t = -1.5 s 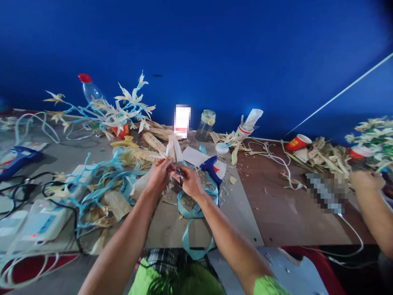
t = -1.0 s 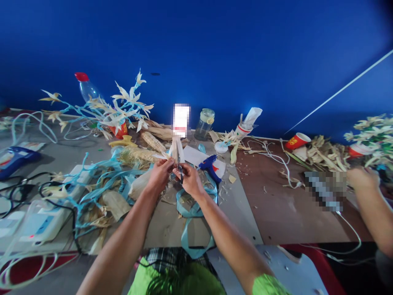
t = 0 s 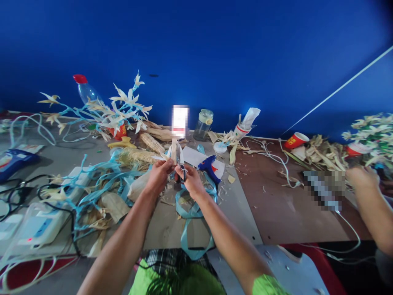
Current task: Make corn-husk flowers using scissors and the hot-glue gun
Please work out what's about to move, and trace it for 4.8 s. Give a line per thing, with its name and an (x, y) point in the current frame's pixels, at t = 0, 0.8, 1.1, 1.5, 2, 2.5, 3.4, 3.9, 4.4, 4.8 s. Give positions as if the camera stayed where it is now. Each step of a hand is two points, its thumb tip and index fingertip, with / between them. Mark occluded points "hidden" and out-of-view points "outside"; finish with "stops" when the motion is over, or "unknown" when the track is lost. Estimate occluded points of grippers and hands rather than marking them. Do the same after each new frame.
black-handled scissors: (182, 168) (185, 168) (184, 168) (182, 175) (181, 180) stops
pale corn-husk flower: (173, 153) (171, 152) (171, 152) (171, 153) (182, 159) (177, 158) (179, 161) (178, 159) (174, 157) (170, 157)
left hand: (175, 160)/(174, 168) (171, 157)/(166, 167) (171, 157)/(167, 167) (172, 158)/(169, 167) (181, 166)/(180, 169) (179, 164)/(176, 169) (174, 159)/(171, 165) (175, 159)/(178, 158) (177, 159)/(178, 161) (174, 158)/(170, 165)
right hand: (176, 167)/(174, 174) (184, 172)/(190, 161) (185, 175)/(190, 161) (183, 175)/(186, 163) (189, 160)/(187, 158) (197, 155)/(199, 150) (194, 159)/(197, 162) (195, 158)/(195, 158) (180, 165)/(181, 166) (183, 163)/(182, 165)

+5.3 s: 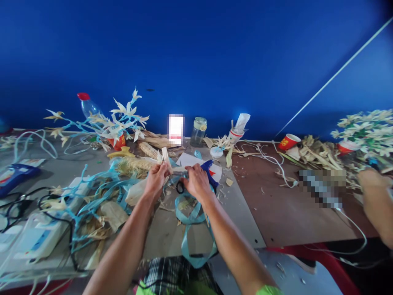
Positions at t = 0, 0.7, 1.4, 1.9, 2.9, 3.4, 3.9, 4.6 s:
black-handled scissors: (181, 185) (181, 185) (184, 168) (184, 173) (188, 163) (195, 161) stops
pale corn-husk flower: (164, 159) (166, 159) (167, 160) (170, 162) (169, 162) (173, 163) (181, 165) (168, 162)
left hand: (168, 162)/(166, 171) (169, 163)/(171, 169) (171, 164)/(176, 164) (173, 164)/(177, 163) (172, 165)/(174, 174) (177, 168)/(177, 178) (186, 173)/(182, 183) (170, 164)/(168, 171)
right hand: (182, 179)/(185, 169) (189, 177)/(188, 174) (192, 164)/(191, 162) (183, 168)/(181, 169) (188, 164)/(189, 158) (187, 163)/(192, 158) stops

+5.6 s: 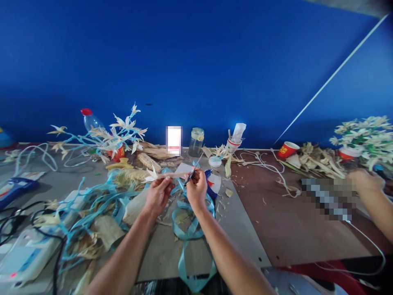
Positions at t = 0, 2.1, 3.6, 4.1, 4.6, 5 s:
black-handled scissors: (192, 174) (176, 190) (177, 191) (182, 193) stops
pale corn-husk flower: (160, 176) (147, 173) (144, 174) (144, 172) (147, 170) (148, 170)
left hand: (170, 177)/(170, 179) (154, 171)/(156, 178) (154, 171)/(155, 178) (153, 171)/(154, 179) (157, 172)/(157, 180) (158, 173)/(158, 182)
right hand: (186, 175)/(191, 169) (172, 197)/(170, 191) (173, 197)/(170, 192) (178, 198)/(178, 195) (181, 203)/(179, 199) (181, 201)/(179, 200)

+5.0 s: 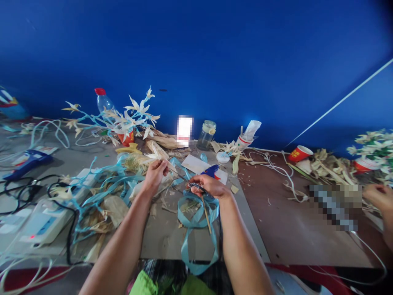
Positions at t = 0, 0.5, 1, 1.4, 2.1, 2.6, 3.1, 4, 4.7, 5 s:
black-handled scissors: (191, 184) (191, 184) (191, 184) (191, 184) (198, 165) (194, 168) (199, 168) (203, 167) (202, 165) (214, 164)
pale corn-husk flower: (158, 157) (158, 157) (158, 157) (157, 157) (163, 162) (167, 163) (165, 163) (172, 164) (176, 167) (169, 164)
left hand: (168, 160)/(167, 169) (169, 160)/(167, 170) (170, 160)/(166, 169) (170, 159)/(166, 169) (170, 159)/(169, 166) (173, 161)/(170, 168) (173, 161)/(172, 165) (185, 168)/(181, 177) (189, 176)/(185, 183) (183, 167)/(184, 172)
right hand: (190, 190)/(188, 189) (190, 191)/(188, 188) (190, 192)/(187, 187) (190, 193)/(187, 187) (191, 167)/(196, 160) (187, 169)/(193, 164) (194, 165)/(200, 160) (197, 164)/(201, 158) (196, 167)/(198, 160) (209, 161)/(215, 158)

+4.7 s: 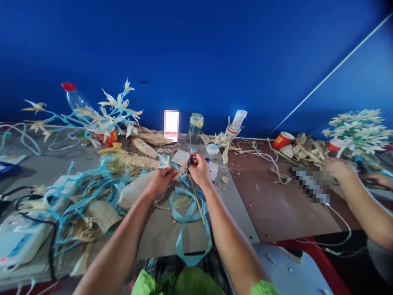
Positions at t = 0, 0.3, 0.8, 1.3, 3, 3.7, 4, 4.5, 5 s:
black-handled scissors: (191, 159) (203, 157) (195, 161) (192, 162) (169, 170) (174, 176) (174, 180) stops
pale corn-husk flower: (165, 164) (157, 162) (165, 166) (163, 165) (150, 159) (160, 158) (166, 161) (173, 164) (181, 169)
left hand: (179, 172)/(175, 179) (172, 163)/(174, 168) (178, 166)/(177, 174) (174, 163)/(174, 173) (157, 157)/(160, 161) (170, 163)/(170, 171) (174, 167)/(171, 176) (182, 174)/(181, 180) (186, 181)/(181, 186)
right hand: (185, 162)/(187, 154) (199, 154)/(204, 151) (188, 160)/(194, 156) (185, 162)/(191, 156) (167, 174)/(164, 168) (177, 177)/(178, 165) (184, 162)/(180, 162) (187, 161)/(187, 162) (186, 162)/(186, 164)

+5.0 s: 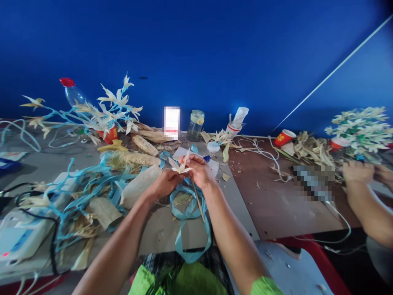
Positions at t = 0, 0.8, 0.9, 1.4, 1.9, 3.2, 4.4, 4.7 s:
left hand: (186, 179)/(181, 184) (178, 173)/(178, 172) (178, 174)/(180, 171) (180, 178)/(179, 180) (178, 170)/(177, 170) (177, 171)/(176, 168) (179, 176)/(177, 171) (177, 172)/(176, 170)
right hand: (186, 160)/(186, 162) (195, 160)/(193, 163) (194, 162)/(193, 164) (191, 170)/(189, 170) (196, 157)/(184, 155) (194, 153)/(196, 157) (186, 164)/(186, 163) (186, 162)/(186, 163)

